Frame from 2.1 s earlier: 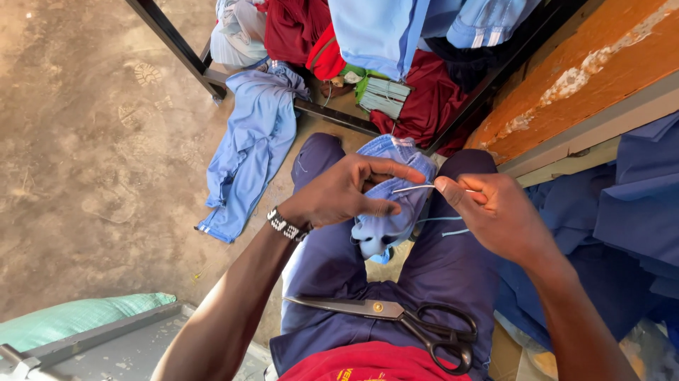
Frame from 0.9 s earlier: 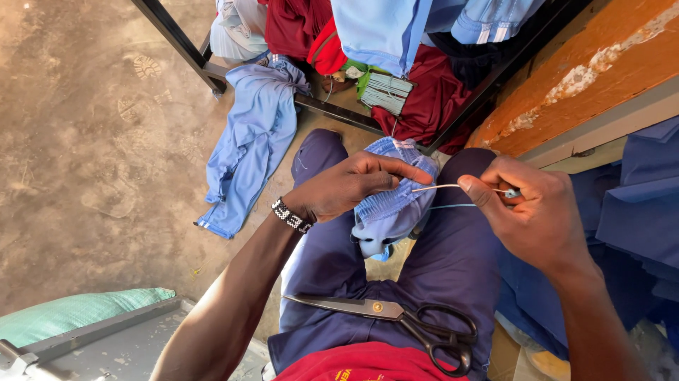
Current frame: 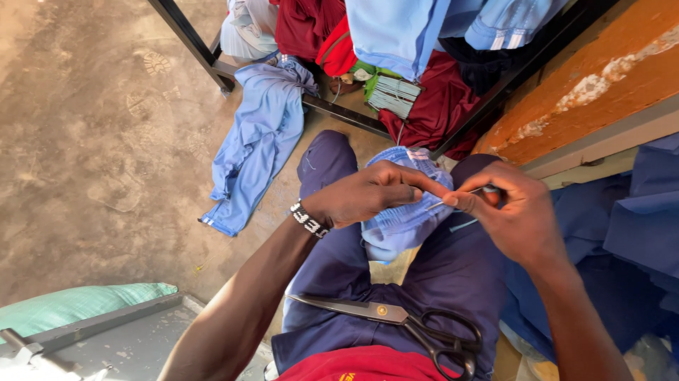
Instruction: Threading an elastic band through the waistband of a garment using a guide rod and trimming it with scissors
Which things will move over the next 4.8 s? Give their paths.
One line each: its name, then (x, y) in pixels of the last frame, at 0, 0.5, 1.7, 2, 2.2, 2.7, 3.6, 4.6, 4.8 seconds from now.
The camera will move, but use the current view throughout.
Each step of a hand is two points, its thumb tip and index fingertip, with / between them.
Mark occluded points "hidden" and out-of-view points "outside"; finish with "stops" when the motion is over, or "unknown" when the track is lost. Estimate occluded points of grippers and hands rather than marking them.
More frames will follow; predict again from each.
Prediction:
light blue track pants with white stripes: (403, 217) (421, 219) (416, 214) (412, 215) (410, 216) (434, 213) (411, 207) (414, 238) (411, 237)
light blue elastic cord: (463, 224) hidden hidden hidden hidden (364, 181) stops
left hand: (423, 198)/(450, 200) (425, 208)/(445, 185) (412, 190)/(406, 194) (399, 197)/(400, 197) (407, 201)/(407, 202) (410, 206)/(415, 199) (400, 179)/(375, 201) (399, 231)/(395, 226) (403, 222)/(399, 223)
right hand: (447, 198)/(462, 203) (423, 211)/(437, 189) (426, 188)/(433, 183) (421, 194)/(433, 188) (429, 184)/(437, 181) (455, 184)/(476, 191) (457, 175)/(450, 201) (416, 197)/(425, 197) (432, 183)/(436, 191)

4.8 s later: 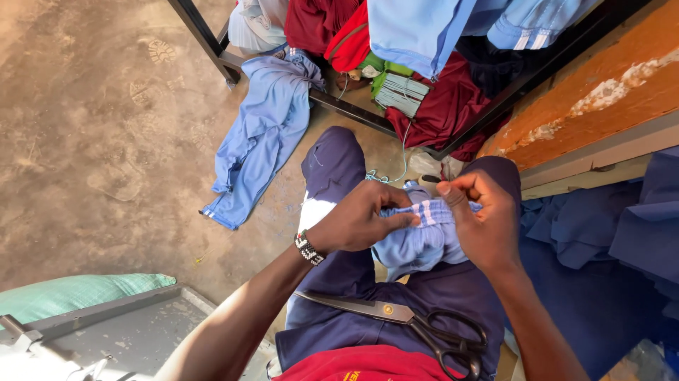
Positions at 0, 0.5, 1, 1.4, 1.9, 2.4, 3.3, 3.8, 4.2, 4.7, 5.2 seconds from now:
light blue track pants with white stripes: (422, 235) (436, 228) (445, 230) (427, 194) (372, 165) (430, 202) (435, 186) (444, 173) (436, 185) (436, 196) (436, 178)
left hand: (416, 220)/(411, 221) (371, 212)/(408, 210) (448, 200)/(443, 208) (432, 164)/(420, 185) (358, 120)/(364, 131) (453, 185)/(402, 195) (457, 137)/(437, 164) (447, 138)/(440, 144) (439, 168)/(436, 172) (429, 181)/(426, 185) (437, 146)/(407, 174)
right hand: (445, 182)/(447, 190) (475, 177)/(485, 176) (477, 156)/(486, 162) (471, 146)/(464, 132) (481, 167)/(479, 167) (492, 155)/(461, 151) (447, 163)/(455, 135) (454, 140)/(445, 132) (426, 157)/(423, 133) (451, 167)/(458, 169) (489, 156)/(480, 169)

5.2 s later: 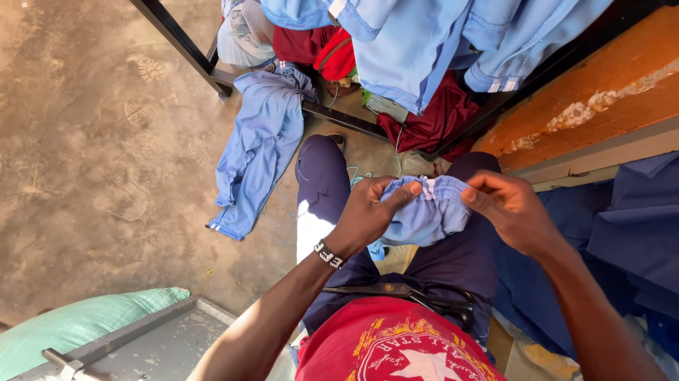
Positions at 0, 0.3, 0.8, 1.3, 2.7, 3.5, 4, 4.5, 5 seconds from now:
light blue track pants with white stripes: (424, 210) (446, 196) (447, 195) (431, 216) (438, 231) (437, 210) (448, 189) (428, 207) (426, 223)
left hand: (422, 186)/(398, 210) (408, 177)/(369, 195) (415, 174)/(366, 197) (410, 194)/(405, 201) (431, 222)/(423, 236) (389, 176)/(342, 202) (337, 136)/(319, 167) (405, 195)/(408, 192) (412, 226)/(413, 218)
right hand: (470, 187)/(463, 196) (529, 172)/(532, 176) (547, 122)/(532, 148) (431, 175)/(458, 175) (452, 192)/(472, 198) (512, 167)/(515, 184) (590, 124)/(567, 154) (459, 155)/(465, 183) (433, 191)/(436, 188)

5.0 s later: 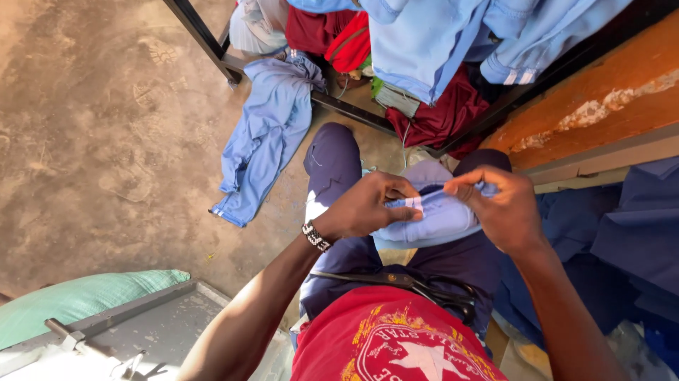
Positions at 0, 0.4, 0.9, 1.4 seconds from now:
left hand: (421, 214)/(422, 206) (423, 202)/(433, 202) (431, 213)/(429, 221) (434, 193)/(408, 215)
right hand: (444, 180)/(447, 178) (416, 196)/(422, 181) (461, 171)/(468, 179) (462, 173)/(463, 199)

